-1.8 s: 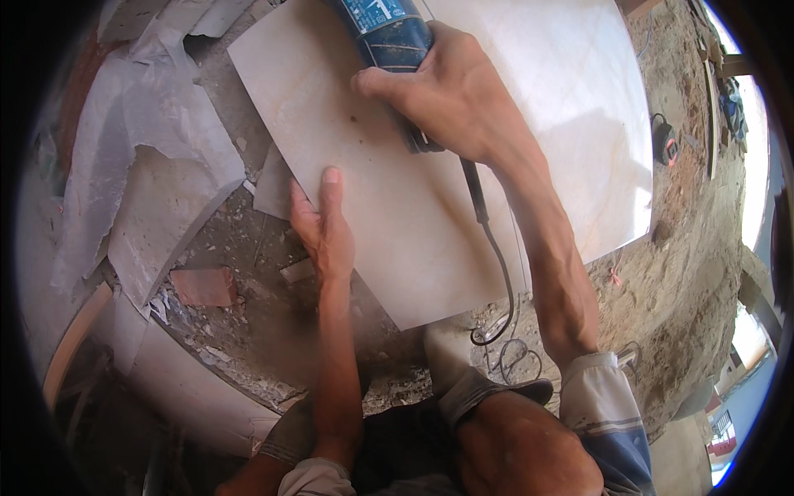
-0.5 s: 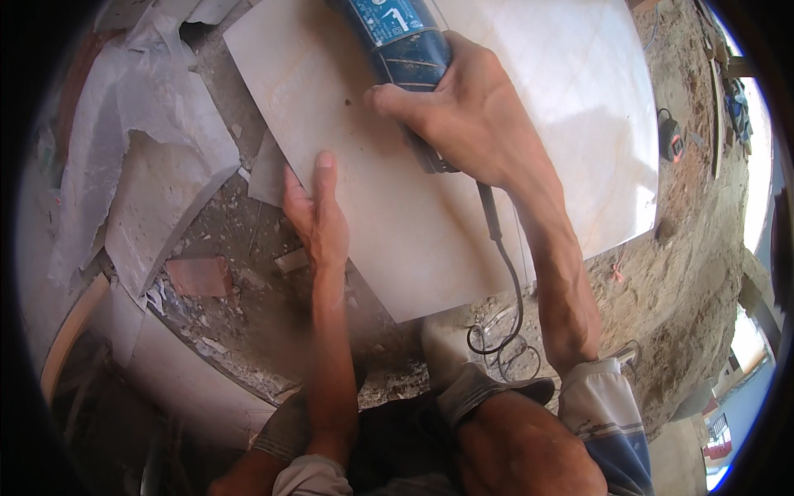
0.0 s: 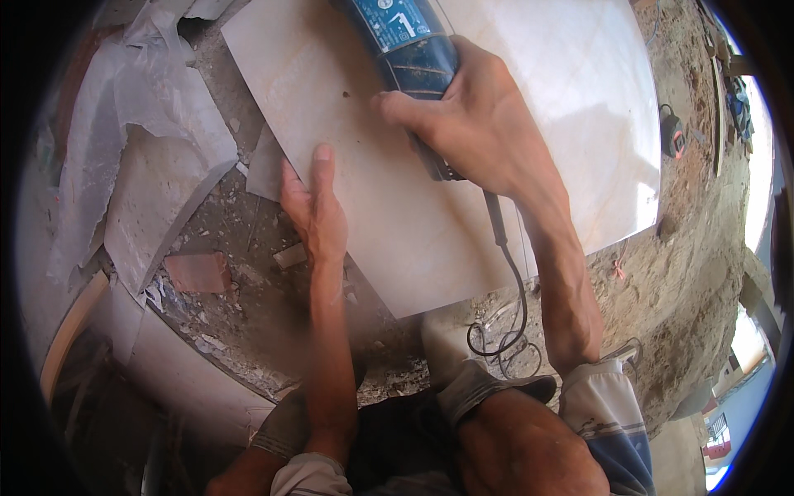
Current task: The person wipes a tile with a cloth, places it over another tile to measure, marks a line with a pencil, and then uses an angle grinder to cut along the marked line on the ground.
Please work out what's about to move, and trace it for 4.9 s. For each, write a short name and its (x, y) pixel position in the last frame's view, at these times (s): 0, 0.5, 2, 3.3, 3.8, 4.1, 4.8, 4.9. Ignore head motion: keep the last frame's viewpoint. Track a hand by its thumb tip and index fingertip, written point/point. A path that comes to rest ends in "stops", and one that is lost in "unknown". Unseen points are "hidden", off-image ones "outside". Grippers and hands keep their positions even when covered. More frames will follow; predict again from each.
blue angle grinder: (396, 25) (406, 35) (424, 77) (447, 123) (452, 140) (456, 152) stops
right hand: (388, 107)/(432, 96) (399, 123)/(438, 107) (426, 175)/(454, 145) (440, 217)/(465, 184) (445, 231)/(470, 196) (450, 242)/(474, 204) (459, 250)/(477, 210) (456, 246)/(474, 207)

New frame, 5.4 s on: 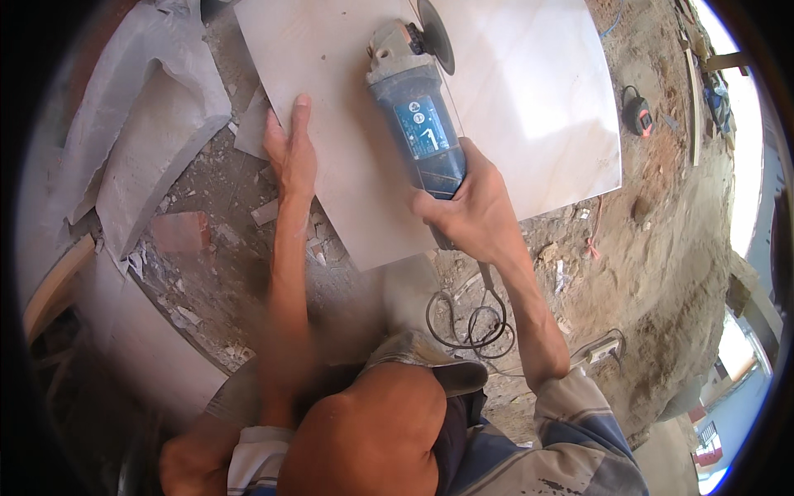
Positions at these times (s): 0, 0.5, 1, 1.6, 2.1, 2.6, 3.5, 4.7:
blue angle grinder: (418, 122) (421, 121) (420, 118) (428, 139) (435, 154) (434, 155) (432, 149) outside
right hand: (415, 195)/(436, 171) (416, 195)/(436, 173) (414, 193)/(437, 166) (419, 216)/(443, 184) (429, 227)/(448, 201) (426, 231)/(448, 199) (427, 224)/(447, 192) (344, 23)/(382, 18)

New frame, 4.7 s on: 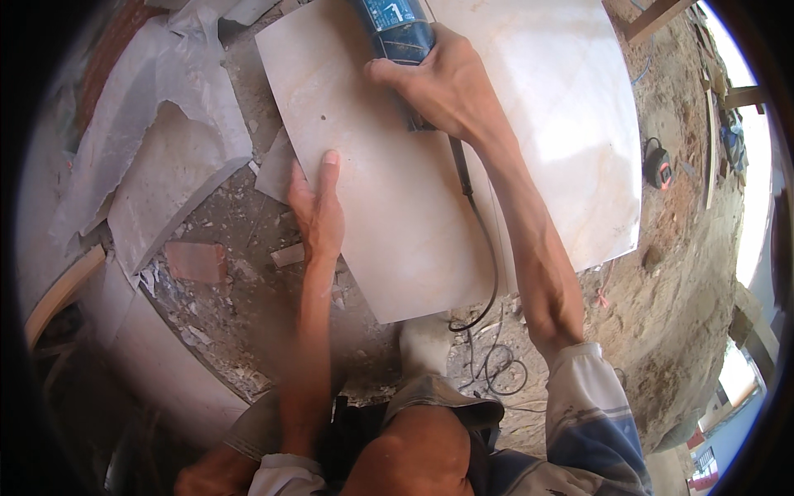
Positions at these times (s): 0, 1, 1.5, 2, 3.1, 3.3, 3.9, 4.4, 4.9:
blue angle grinder: (391, 17) (392, 22) (401, 36) (409, 64) (430, 124) (434, 134) (444, 167) (449, 189) (453, 200)
right hand: (378, 76)/(416, 67) (371, 72)/(411, 77) (388, 72)/(419, 73) (392, 118)/(422, 131) (424, 201)/(451, 184) (427, 214)/(454, 193) (437, 245)/(460, 223) (443, 266)/(463, 238) (442, 276)/(463, 241)

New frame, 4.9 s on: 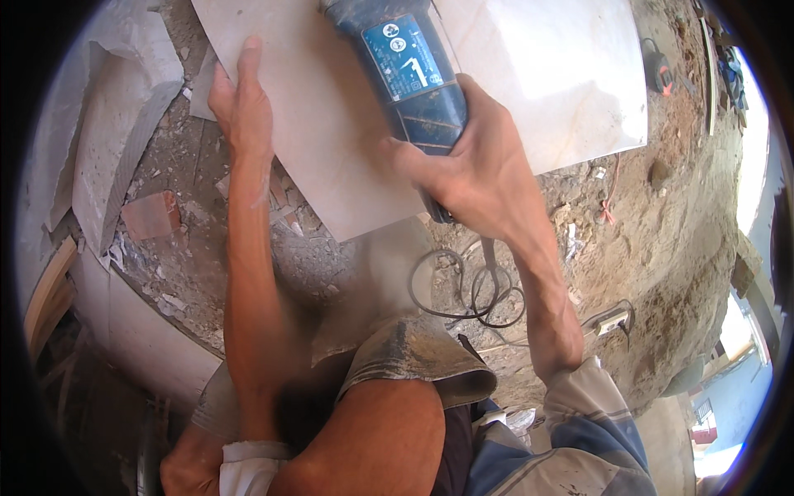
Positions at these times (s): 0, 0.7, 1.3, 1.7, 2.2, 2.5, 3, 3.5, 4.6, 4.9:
blue angle grinder: (401, 56) (409, 72) (416, 90) (420, 102) (426, 115) (431, 123) (437, 140) (443, 153) (451, 173) (455, 180)
right hand: (395, 150)/(426, 116) (405, 169)/(433, 140) (410, 185)/(438, 149) (414, 196)/(441, 158) (420, 208)/(445, 170) (425, 216)/(449, 176) (431, 232)/(454, 188) (436, 242)/(459, 198) (441, 256)/(464, 209) (445, 264)/(466, 213)

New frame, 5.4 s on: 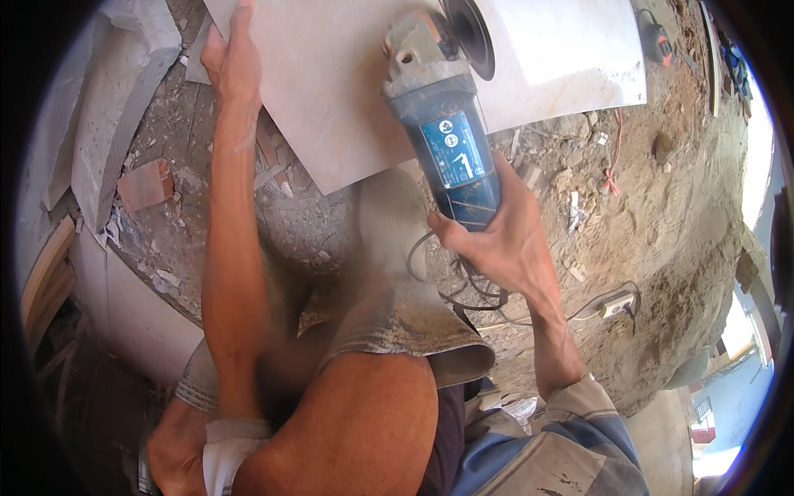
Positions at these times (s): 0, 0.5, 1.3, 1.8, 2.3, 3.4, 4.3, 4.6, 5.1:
blue angle grinder: (449, 141) (454, 152) (458, 163) (461, 169) (463, 176) (468, 190) (474, 199) (477, 201) (480, 208)
left hand: (246, 4)/(246, 1) (245, 4)/(246, 2) (240, 3)/(232, 1) stops
right hand: (440, 221)/(463, 170) (443, 231)/(467, 180) (448, 239)/(468, 193) (449, 245)/(469, 200) (451, 252)/(472, 209) (456, 262)/(477, 218) (458, 268)/(479, 228) (459, 270)/(480, 229) (462, 275)/(484, 233)

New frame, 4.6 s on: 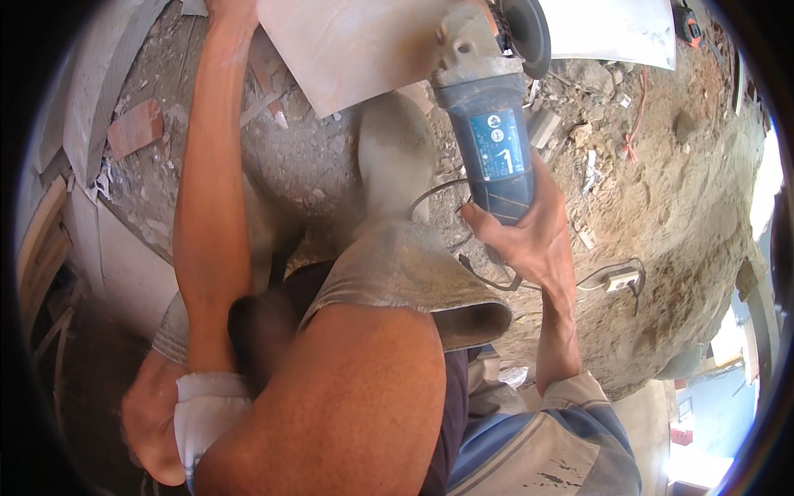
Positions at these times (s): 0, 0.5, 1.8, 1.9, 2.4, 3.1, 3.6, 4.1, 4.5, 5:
blue angle grinder: (494, 135) (497, 144) (502, 160) (503, 162) (503, 179) outside hidden hidden hidden hidden
right hand: (470, 208)/(495, 168) (472, 215)/(499, 173) (476, 229)/(500, 187) (477, 231)/(501, 190) (481, 243)/(504, 204) outside unknown

